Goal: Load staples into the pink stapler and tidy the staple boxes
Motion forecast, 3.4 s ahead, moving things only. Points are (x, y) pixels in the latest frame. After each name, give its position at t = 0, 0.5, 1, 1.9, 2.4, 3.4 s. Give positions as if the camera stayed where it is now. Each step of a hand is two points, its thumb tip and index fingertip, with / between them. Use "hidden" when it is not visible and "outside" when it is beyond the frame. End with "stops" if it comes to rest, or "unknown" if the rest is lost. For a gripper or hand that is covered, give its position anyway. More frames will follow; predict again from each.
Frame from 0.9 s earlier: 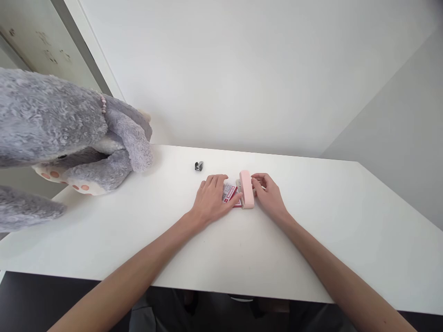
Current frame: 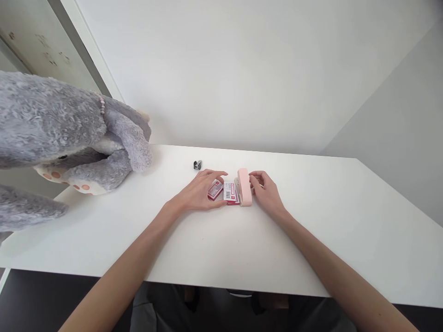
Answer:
red and white staple box: (215, 189) (214, 192) (216, 185) (234, 189) stops
red and white staple box: (230, 192) (233, 194) (233, 194) (231, 200) stops
left hand: (225, 202)/(229, 177) (219, 205)/(226, 178) (217, 195)/(218, 176) (236, 212)/(230, 174) (236, 208)/(231, 174) (204, 175)/(202, 161)

